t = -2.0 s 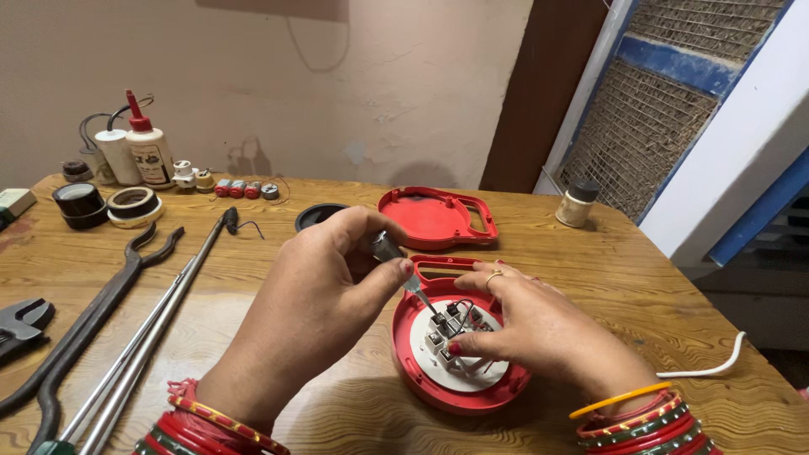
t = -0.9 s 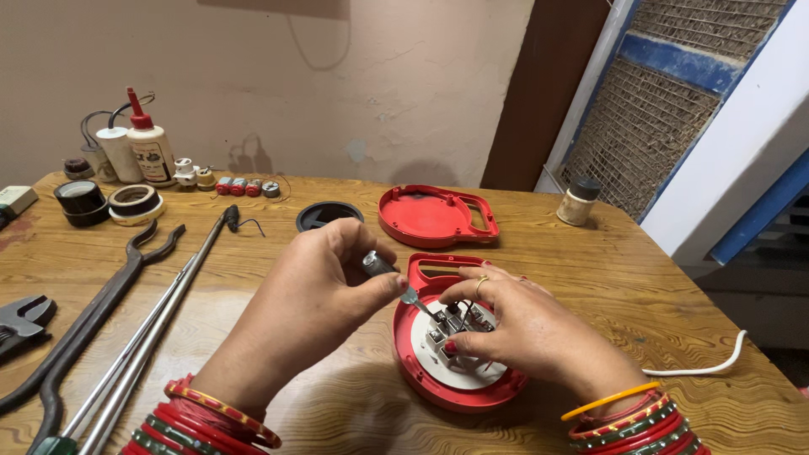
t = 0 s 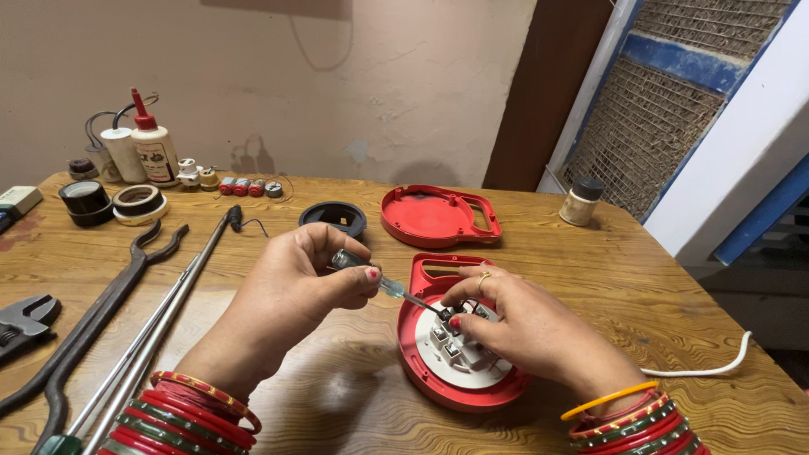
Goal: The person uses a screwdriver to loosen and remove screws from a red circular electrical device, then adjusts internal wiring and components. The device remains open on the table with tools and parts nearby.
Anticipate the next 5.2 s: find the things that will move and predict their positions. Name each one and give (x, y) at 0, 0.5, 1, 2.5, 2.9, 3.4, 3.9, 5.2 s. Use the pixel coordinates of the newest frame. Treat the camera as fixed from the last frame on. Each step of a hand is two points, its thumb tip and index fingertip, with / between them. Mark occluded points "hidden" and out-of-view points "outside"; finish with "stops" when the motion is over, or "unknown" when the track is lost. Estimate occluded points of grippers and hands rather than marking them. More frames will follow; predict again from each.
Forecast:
clear-handled tester screwdriver: (389, 287) (393, 274) (414, 269) (417, 277) (419, 278) (417, 277) (414, 273) (417, 266)
left hand: (373, 272)/(366, 259) (373, 259)/(372, 241) (403, 255)/(400, 237) (407, 261)/(406, 245) (409, 265)/(406, 249) (408, 263)/(401, 251) (400, 262)/(397, 247) (400, 254)/(397, 239)
right hand: (449, 323)/(446, 300) (476, 296)/(476, 280) (479, 288)/(490, 288) (483, 292)/(489, 289) (475, 282)/(486, 288) (470, 287)/(482, 294) (474, 287)/(484, 299) (479, 282)/(486, 303)

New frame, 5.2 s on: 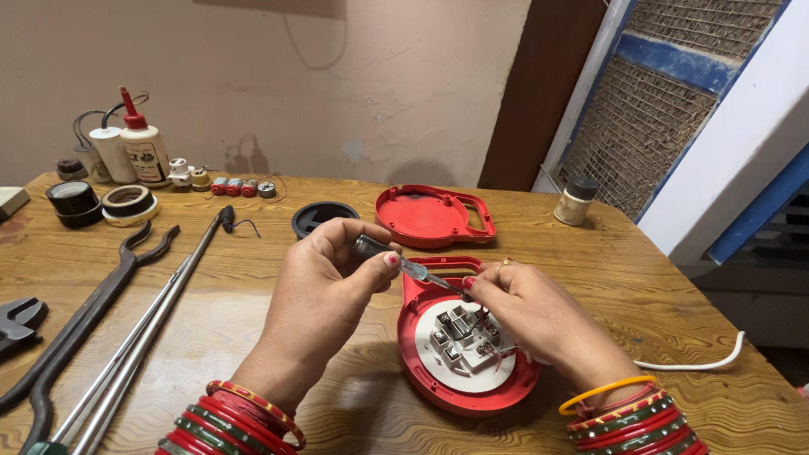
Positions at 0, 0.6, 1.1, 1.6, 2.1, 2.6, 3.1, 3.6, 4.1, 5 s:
clear-handled tester screwdriver: (412, 268) (414, 267) (408, 268) (408, 267) (409, 268) (408, 264) (390, 273) (406, 284) (409, 286) (416, 291)
left hand: (395, 256)/(392, 241) (398, 259)/(397, 241) (391, 257)/(390, 243) (391, 255)/(391, 240) (391, 256)/(391, 241) (392, 254)/(388, 239) (383, 254)/(379, 244) (400, 268)/(394, 251) (402, 273)/(392, 251) (415, 276)/(401, 256)
right hand: (475, 284)/(481, 304) (482, 291)/(486, 308) (484, 290)/(482, 303) (477, 296)/(477, 299) (477, 284)/(480, 290) (474, 296)/(473, 288) (466, 308)/(469, 300) (463, 307)/(468, 271) (457, 304)/(468, 276) (456, 306)/(465, 266)

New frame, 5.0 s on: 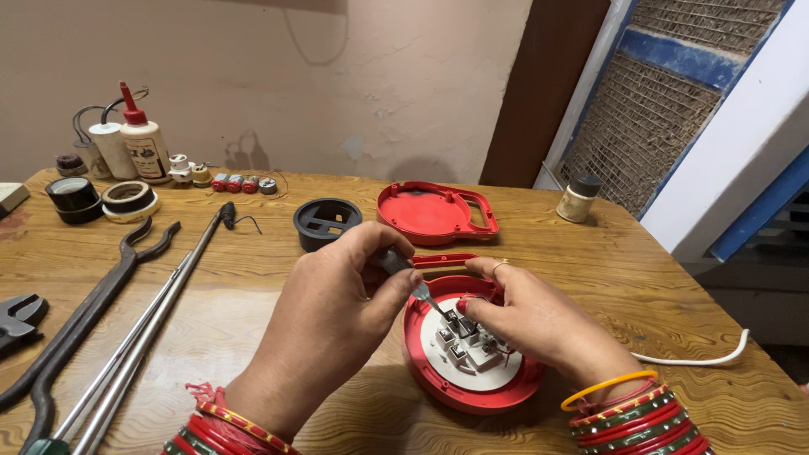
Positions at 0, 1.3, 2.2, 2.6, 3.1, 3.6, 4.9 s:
clear-handled tester screwdriver: (418, 288) (399, 278) (397, 284) (412, 288) (420, 294) (395, 285) (386, 291)
left hand: (417, 274)/(403, 253) (393, 262)/(391, 255) (383, 265)/(384, 255) (397, 277)/(401, 259) (416, 287)/(419, 267) (378, 265)/(380, 251) (356, 271)/(358, 257)
right hand: (458, 303)/(467, 263) (460, 299)/(468, 265) (454, 298)/(450, 263) (457, 301)/(448, 262) (453, 300)/(453, 263) (456, 302)/(456, 262) (459, 303)/(452, 270)

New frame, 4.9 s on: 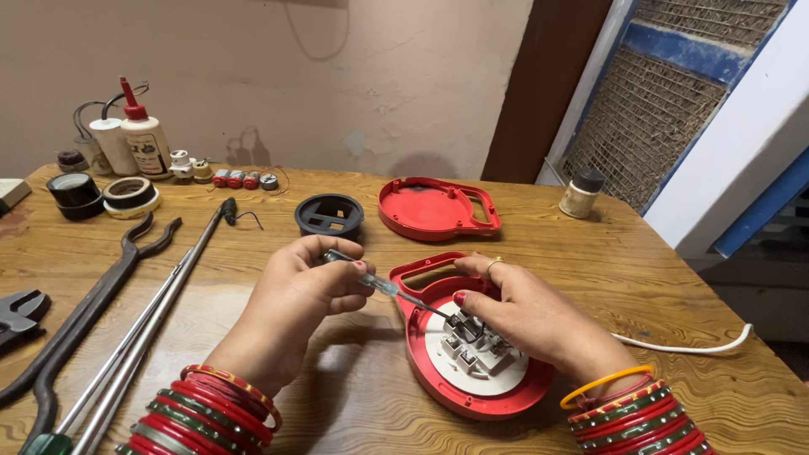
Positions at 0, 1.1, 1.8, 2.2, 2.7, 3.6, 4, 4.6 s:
clear-handled tester screwdriver: (386, 287) (377, 261) (395, 279) (389, 289) (396, 289) (391, 300) (390, 294) (389, 291)
left hand: (356, 266)/(358, 253) (357, 239)/(353, 225) (386, 249)/(379, 227) (369, 258)/(375, 237) (375, 259)/(383, 238) (359, 268)/(362, 262) (364, 263)/(366, 250) (362, 261)/(365, 246)
right hand: (460, 299)/(453, 266) (460, 301)/(458, 271) (462, 310)/(465, 274) (459, 355)/(474, 268) (460, 359)/(470, 269) (459, 362)/(468, 272) stops

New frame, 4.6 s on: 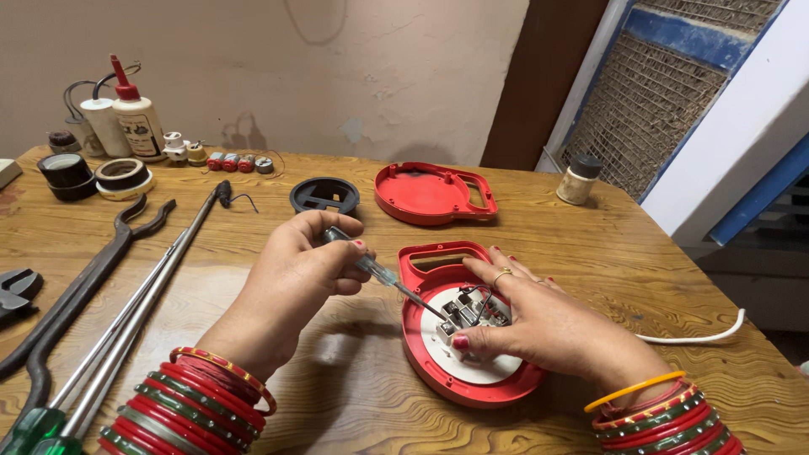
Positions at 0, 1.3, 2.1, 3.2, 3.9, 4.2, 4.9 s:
clear-handled tester screwdriver: (384, 274) (371, 259) (356, 238) (400, 263) (416, 274) (430, 269) (402, 292)
red round extension reel body with white socket plate: (470, 331) (470, 325) (456, 304) stops
left hand: (357, 244)/(360, 230) (360, 223)/(348, 199) (341, 207)/(326, 180) (398, 239)/(381, 203) (423, 256)/(406, 220) (450, 281)/(442, 241) (402, 278)/(377, 253)
right hand: (456, 343)/(467, 260) (493, 405)/(481, 254) (439, 351)/(483, 229) (437, 368)/(460, 244) stops

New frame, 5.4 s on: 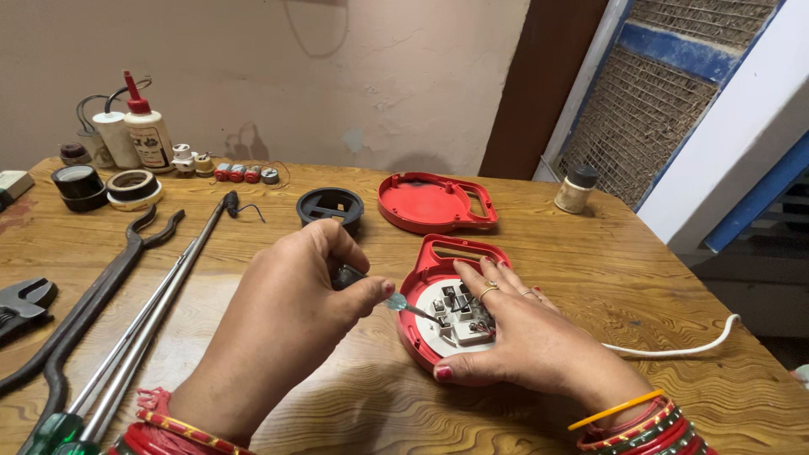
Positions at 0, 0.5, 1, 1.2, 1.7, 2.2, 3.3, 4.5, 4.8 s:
clear-handled tester screwdriver: (393, 300) (417, 289) (425, 282) (428, 278) (435, 270) (422, 270) (449, 267) (338, 266) (368, 267)
red round extension reel body with white socket plate: (459, 311) (459, 312) (476, 319) (478, 320) (463, 312) stops
left hand: (387, 290)/(351, 278) (419, 266)/(397, 237) (485, 269)/(463, 254) (487, 266)/(465, 246) (443, 277)/(437, 244) (435, 282)/(428, 244) (459, 275)/(451, 233) (322, 213)/(330, 205) (380, 260)/(359, 247)
right hand: (443, 379)/(463, 260) (441, 376)/(461, 256) (441, 376)/(449, 272) (446, 370)/(454, 275) (443, 371)/(464, 249) (442, 368)/(463, 249) (444, 372)/(464, 256) (480, 284)/(501, 232) (509, 267)/(519, 237)

